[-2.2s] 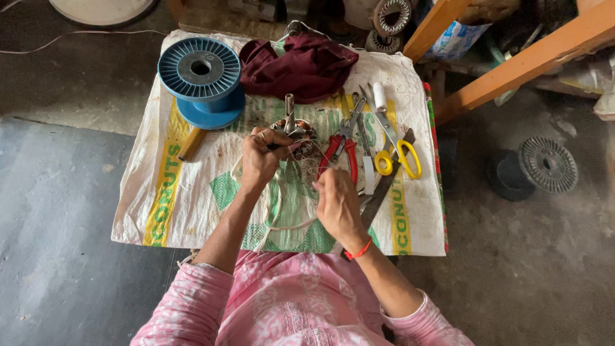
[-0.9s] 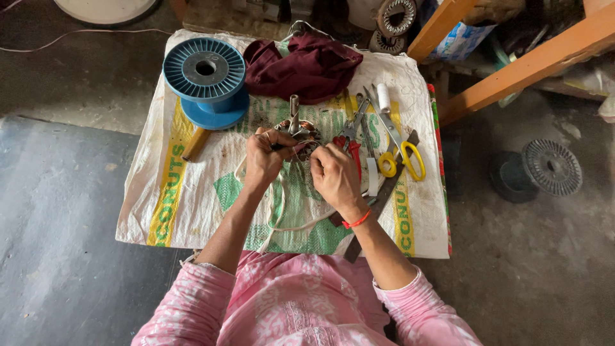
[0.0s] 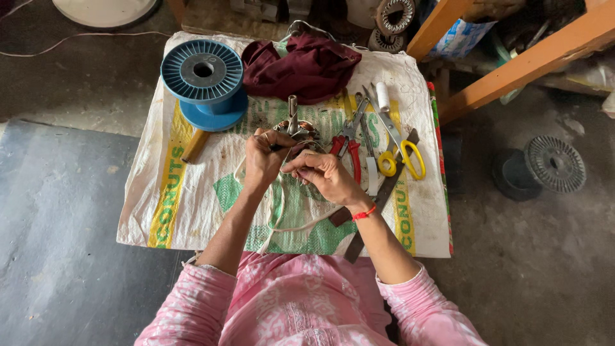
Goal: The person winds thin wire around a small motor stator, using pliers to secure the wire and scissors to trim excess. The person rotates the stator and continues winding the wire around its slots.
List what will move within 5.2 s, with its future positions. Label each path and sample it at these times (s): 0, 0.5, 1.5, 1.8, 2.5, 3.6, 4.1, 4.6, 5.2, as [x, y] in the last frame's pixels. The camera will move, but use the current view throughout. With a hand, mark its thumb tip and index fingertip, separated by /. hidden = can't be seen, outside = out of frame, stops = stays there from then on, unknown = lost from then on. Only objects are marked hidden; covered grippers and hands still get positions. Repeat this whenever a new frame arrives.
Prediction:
thin white binding thread: [287, 159] [296, 165] [372, 182] [317, 159] [304, 141] [307, 165] [312, 173] [310, 189] [297, 157]
right hand: [296, 173]/[284, 170] [317, 177]/[305, 172] [532, 215]/[504, 205] [329, 156]/[335, 149] [312, 142]/[315, 144] [312, 182]/[326, 164] [319, 189]/[324, 189] [330, 231]/[340, 226] [295, 178]/[298, 177]

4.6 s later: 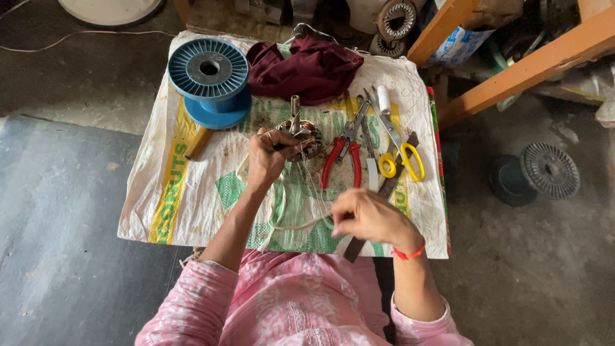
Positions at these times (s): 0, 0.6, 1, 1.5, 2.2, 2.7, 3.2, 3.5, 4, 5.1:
thin white binding thread: [313, 187] [301, 156] [314, 167] [304, 153] [304, 135] [332, 161] [336, 160] stops
right hand: [333, 228]/[343, 224] [298, 176]/[302, 176] [323, 194]/[324, 194] [304, 164]/[317, 156] [311, 128]/[302, 138] [311, 108]/[306, 125] [303, 102]/[303, 121] [305, 96]/[305, 116] [294, 101]/[297, 121] [298, 94]/[299, 116]

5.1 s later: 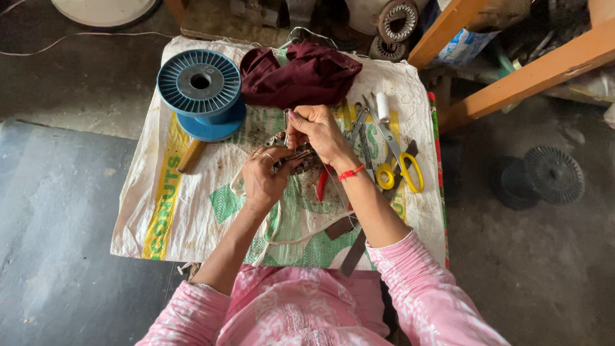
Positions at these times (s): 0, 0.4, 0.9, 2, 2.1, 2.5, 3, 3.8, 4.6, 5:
thin white binding thread: [332, 181] [317, 171] hidden [334, 187] [332, 172] [341, 190] [354, 216] [316, 163] [299, 159] [298, 159]
left hand: [294, 163]/[291, 152] [301, 160]/[298, 151] [299, 160]/[290, 157] [296, 162]/[293, 158] [300, 162]/[293, 160] [285, 148]/[282, 159] [290, 162]/[291, 157] stops
right hand: [290, 110]/[292, 133] [285, 115]/[291, 136] [290, 132]/[297, 154] [293, 121]/[300, 142] [297, 111]/[306, 131] [278, 136]/[292, 157] [270, 178]/[276, 187] [329, 155]/[325, 149] [307, 165]/[308, 162] [307, 158]/[309, 161]

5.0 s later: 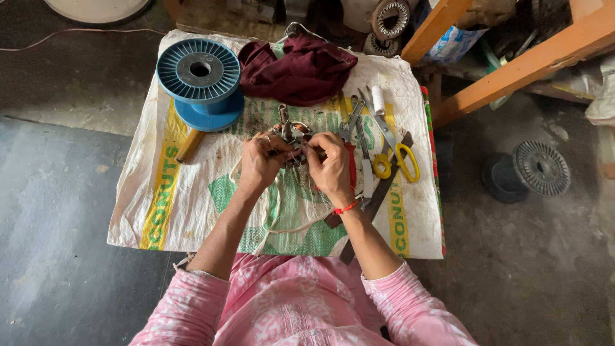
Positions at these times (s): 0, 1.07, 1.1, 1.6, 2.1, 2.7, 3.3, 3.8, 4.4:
thin white binding thread: [299, 146] [294, 142] [296, 141] [307, 176] [301, 176] [319, 180] [301, 171] stops
right hand: [308, 145]/[310, 148] [302, 139]/[308, 142] [303, 138]/[309, 142] [322, 169]/[325, 170] [313, 178]/[318, 171] [337, 172]/[340, 176] [333, 164]/[337, 174] [325, 156]/[329, 164] [314, 171]/[318, 181]

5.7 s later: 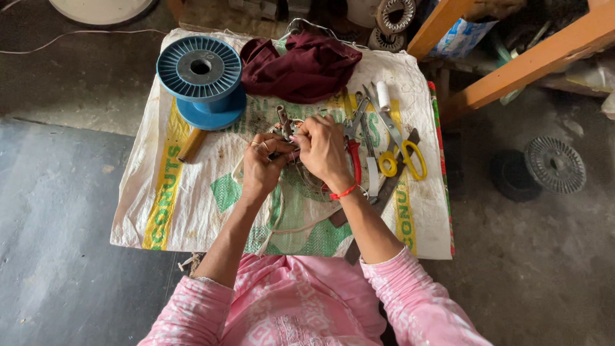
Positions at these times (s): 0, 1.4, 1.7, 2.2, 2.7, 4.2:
thin white binding thread: [303, 173] [308, 172] [315, 150] [317, 146] [315, 150] [303, 164]
right hand: [296, 134]/[304, 137] [315, 162]/[320, 162] [299, 179]/[307, 176] [331, 144]/[335, 147] [330, 157]/[327, 152] [302, 185]/[307, 190]

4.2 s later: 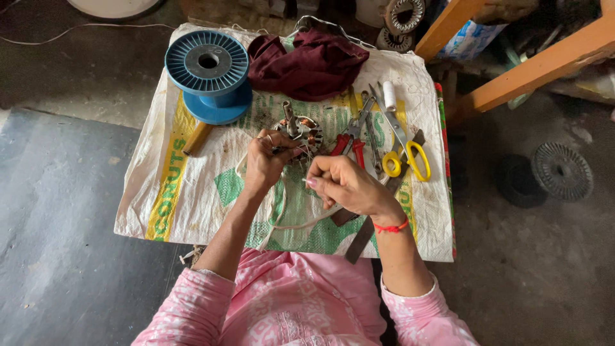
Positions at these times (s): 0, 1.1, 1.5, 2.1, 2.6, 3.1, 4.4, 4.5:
thin white binding thread: [307, 161] [320, 166] [332, 166] [346, 172] [344, 190] [312, 153] [308, 141] [306, 139]
right hand: [306, 182]/[311, 187] [344, 190]/[340, 192] [363, 185]/[357, 188] [414, 198]/[392, 184] [416, 209]/[404, 211] [308, 159]/[321, 147] [319, 114]/[317, 128] [314, 112]/[314, 127]

